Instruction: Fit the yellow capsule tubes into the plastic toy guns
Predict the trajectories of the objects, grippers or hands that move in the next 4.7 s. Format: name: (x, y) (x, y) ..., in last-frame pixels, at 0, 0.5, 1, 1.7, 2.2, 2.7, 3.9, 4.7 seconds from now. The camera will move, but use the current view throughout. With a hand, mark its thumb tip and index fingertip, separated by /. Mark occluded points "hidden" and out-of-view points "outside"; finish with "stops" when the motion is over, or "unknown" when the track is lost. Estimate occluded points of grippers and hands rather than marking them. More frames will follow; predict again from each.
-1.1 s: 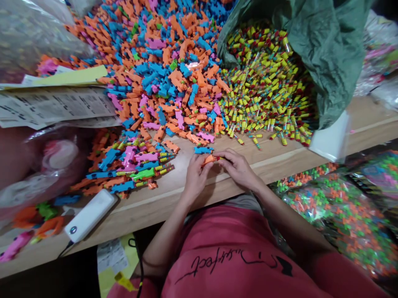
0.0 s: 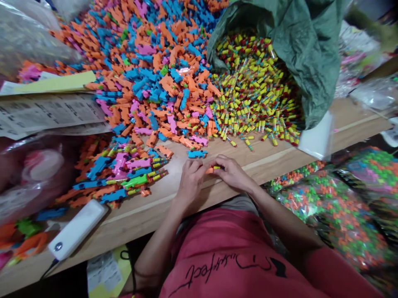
blue toy gun: (197, 154) (197, 154) (196, 154) (197, 160) (204, 164) hidden (120, 160) (120, 160)
yellow capsule tube: hidden (235, 144) (223, 158) (211, 159) (215, 164) hidden hidden hidden
yellow capsule tube: hidden hidden (247, 144) (247, 144) (247, 144) (248, 142) (213, 155) (216, 157)
left hand: (205, 171)/(214, 164) (143, 157)/(138, 147) (201, 157)/(198, 153) (200, 160)/(194, 158) (204, 165)/(203, 164) (129, 152)/(111, 141) (207, 158)/(210, 154) (204, 161)/(212, 156)
right hand: (213, 170)/(208, 169) (236, 145)/(229, 144) (222, 160)/(219, 159) (212, 163)/(207, 159) (211, 166)/(209, 164) (247, 141)/(246, 143) (214, 157)/(208, 153) (214, 160)/(208, 156)

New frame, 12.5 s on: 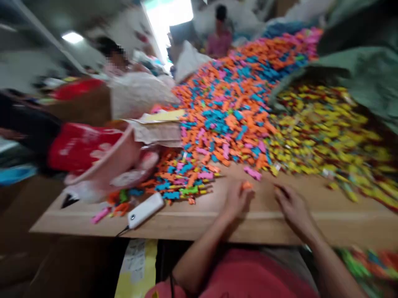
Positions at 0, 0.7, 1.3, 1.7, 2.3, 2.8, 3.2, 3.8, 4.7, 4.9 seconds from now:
orange toy gun: (248, 186) (249, 189) (250, 193) (190, 166) (195, 175) (195, 175) (195, 175) (195, 175) hidden hidden
yellow capsule tube: hidden (259, 190) (259, 193) (204, 165) hidden hidden hidden hidden hidden hidden
pink toy gun: (252, 173) (252, 173) (252, 173) (252, 173) (253, 176) (252, 184) (251, 186) (248, 192) hidden hidden
yellow capsule tube: hidden hidden hidden hidden (296, 177) (267, 185) (266, 187) (263, 191) hidden hidden
yellow capsule tube: hidden hidden hidden hidden hidden hidden hidden hidden (278, 178) (268, 181)
left hand: (251, 190)/(250, 188) (245, 190)/(252, 186) (248, 194)/(255, 191) (205, 166)/(203, 157) (253, 176)/(255, 174) (258, 186)/(260, 182) (252, 186)/(259, 183) (250, 190)/(257, 189) (227, 164)/(232, 160) (224, 163)/(229, 160)

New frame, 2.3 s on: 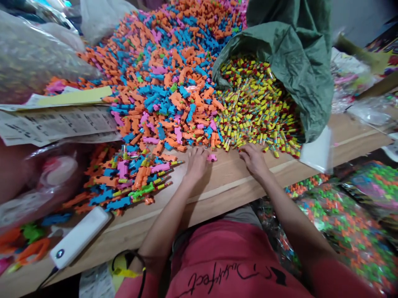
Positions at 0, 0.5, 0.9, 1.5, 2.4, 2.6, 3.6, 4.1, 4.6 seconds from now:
pink toy gun: (210, 157) (210, 165) (210, 167) (208, 174) hidden hidden hidden hidden hidden
yellow capsule tube: (241, 151) (220, 165) (219, 167) (217, 172) hidden hidden hidden hidden hidden
orange toy gun: hidden hidden hidden hidden hidden (173, 146) (208, 164) (211, 168) (191, 167)
yellow capsule tube: hidden hidden hidden hidden (229, 156) (221, 161) (216, 164) (218, 167) (202, 166)
left hand: (208, 159)/(210, 157) (213, 168)/(214, 164) (208, 169)/(214, 165) (206, 174)/(212, 171) (181, 153)/(187, 147) (178, 153)/(183, 148) (209, 166)/(212, 161) (207, 168)/(215, 164) (185, 170)/(192, 168)
right hand: (241, 152)/(237, 151) (218, 168)/(214, 163) (218, 170)/(211, 165) (216, 172)/(211, 172) (229, 158)/(225, 156) (221, 163)/(217, 162) (214, 166)/(210, 161) (213, 171)/(211, 166) (216, 172)/(213, 165)

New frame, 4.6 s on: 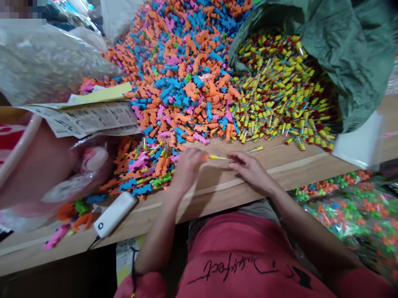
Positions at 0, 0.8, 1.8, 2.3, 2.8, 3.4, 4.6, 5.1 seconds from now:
orange toy gun: hidden (189, 147) (222, 162) (218, 166) hidden hidden hidden hidden
yellow capsule tube: (258, 149) hidden (229, 162) (227, 165) hidden hidden hidden hidden
pink toy gun: (200, 138) (200, 138) (200, 138) (200, 138) (201, 141) (205, 144) (218, 157) (220, 159)
yellow capsule tube: hidden hidden hidden hidden (246, 141) (239, 152) (232, 160) (235, 161)
left hand: (198, 161)/(205, 159) (195, 154)/(194, 148) (217, 163)/(225, 158) (211, 167)/(220, 163) (193, 145)/(201, 137) (204, 147)/(208, 144) (219, 154)/(215, 152) (221, 157)/(219, 154)

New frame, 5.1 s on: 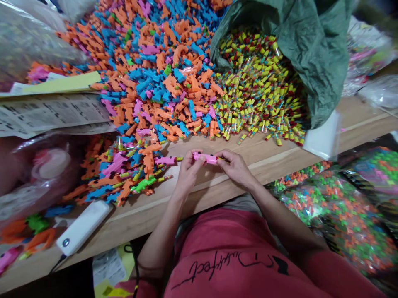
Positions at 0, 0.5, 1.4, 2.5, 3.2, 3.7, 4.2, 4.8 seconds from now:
orange toy gun: hidden hidden (174, 137) (208, 156) (207, 160) hidden hidden hidden
yellow capsule tube: hidden (241, 142) (224, 151) (217, 156) (216, 158) hidden hidden hidden
blue toy gun: hidden hidden (195, 144) (195, 144) (195, 144) (195, 144) (202, 148) (201, 153)
yellow capsule tube: hidden hidden hidden hidden hidden (246, 138) (223, 150) (217, 154)
left hand: (205, 156)/(204, 153) (133, 137)/(124, 122) (186, 144)/(183, 133) (206, 158)/(211, 154) (200, 162)/(208, 159) (189, 145)/(189, 140) (207, 153)/(204, 151) (205, 151)/(198, 149)
right hand: (216, 161)/(212, 161) (242, 139)/(239, 139) (224, 152)/(220, 151) (217, 157)/(209, 152) (216, 159)/(210, 156) (244, 139)/(245, 141) (222, 153)/(216, 150) (215, 157)/(211, 151)

